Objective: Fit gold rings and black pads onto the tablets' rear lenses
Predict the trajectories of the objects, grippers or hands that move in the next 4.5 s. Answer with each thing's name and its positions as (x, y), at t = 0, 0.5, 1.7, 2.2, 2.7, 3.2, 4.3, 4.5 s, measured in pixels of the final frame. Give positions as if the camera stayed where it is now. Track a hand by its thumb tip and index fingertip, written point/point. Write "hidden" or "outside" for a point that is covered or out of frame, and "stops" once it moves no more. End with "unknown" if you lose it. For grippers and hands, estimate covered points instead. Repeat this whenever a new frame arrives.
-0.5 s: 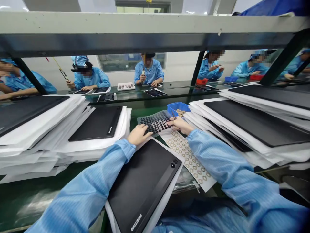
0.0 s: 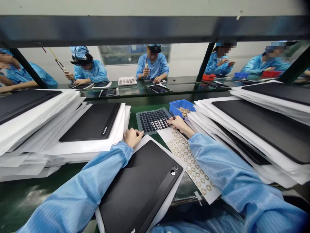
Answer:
black tweezers: (172, 116) (151, 121) (153, 122) (147, 130) (149, 126) (151, 123) stops
left hand: (142, 132)/(141, 137) (141, 131)/(145, 134) (140, 129)/(141, 133) (139, 129)/(143, 134) (142, 131)/(141, 129) (144, 133)/(145, 134) stops
right hand: (168, 121)/(170, 121) (152, 122)/(150, 122) (151, 123)/(151, 124) (142, 133)/(143, 131) (144, 131)/(146, 132) (146, 131)/(147, 134) stops

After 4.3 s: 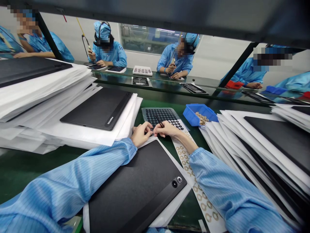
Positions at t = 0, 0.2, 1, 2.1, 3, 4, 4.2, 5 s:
left hand: (151, 132)/(152, 129) (151, 132)/(152, 130) (152, 133)/(153, 131) (157, 135)/(150, 135) stops
right hand: (155, 132)/(155, 134) (155, 131)/(155, 134) (154, 131)/(155, 134) (151, 133)/(156, 135) stops

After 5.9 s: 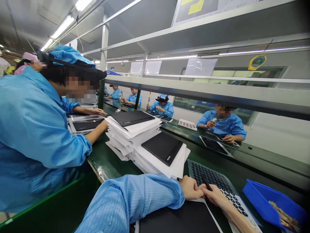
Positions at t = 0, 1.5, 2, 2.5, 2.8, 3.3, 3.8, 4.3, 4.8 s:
right hand: (197, 187)/(202, 196) (199, 187)/(205, 196) (203, 190)/(201, 193) stops

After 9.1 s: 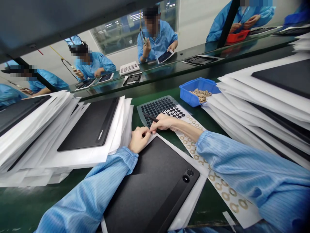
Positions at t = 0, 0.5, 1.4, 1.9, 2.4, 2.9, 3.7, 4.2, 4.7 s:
black tweezers: (152, 118) (152, 119) (153, 118) (153, 118) (149, 120) (149, 121) (153, 120) (150, 120) (158, 111)
left hand: (149, 132)/(149, 138) (150, 132)/(149, 138) (149, 131)/(150, 138) (149, 131)/(150, 138) (150, 132)/(153, 137) (148, 129)/(150, 137) (147, 130)/(150, 135) (147, 130)/(150, 135) (143, 131)/(143, 136)
right hand: (152, 130)/(153, 132) (152, 131)/(155, 132) (152, 129)/(153, 132) (152, 130)/(153, 132) (152, 130)/(153, 133) (152, 131)/(153, 133) (151, 129)/(153, 132) (151, 130)/(152, 133) (159, 118)/(161, 120)

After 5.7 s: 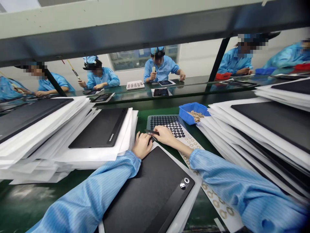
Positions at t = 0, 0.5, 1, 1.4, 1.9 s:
clear plastic sheet of black ring pads: (165, 126) (161, 122) (160, 123) (158, 123) (156, 124)
black tweezers: (153, 132) (163, 118) (166, 117) (162, 114) (163, 118)
left hand: (150, 140)/(152, 138) (151, 138)/(153, 137) (149, 135)/(152, 134) (147, 129)/(148, 125) (148, 125)/(146, 123)
right hand: (151, 133)/(154, 134) (163, 120)/(165, 120) (164, 118)/(165, 120) (160, 117)/(161, 119) (162, 120)/(165, 121)

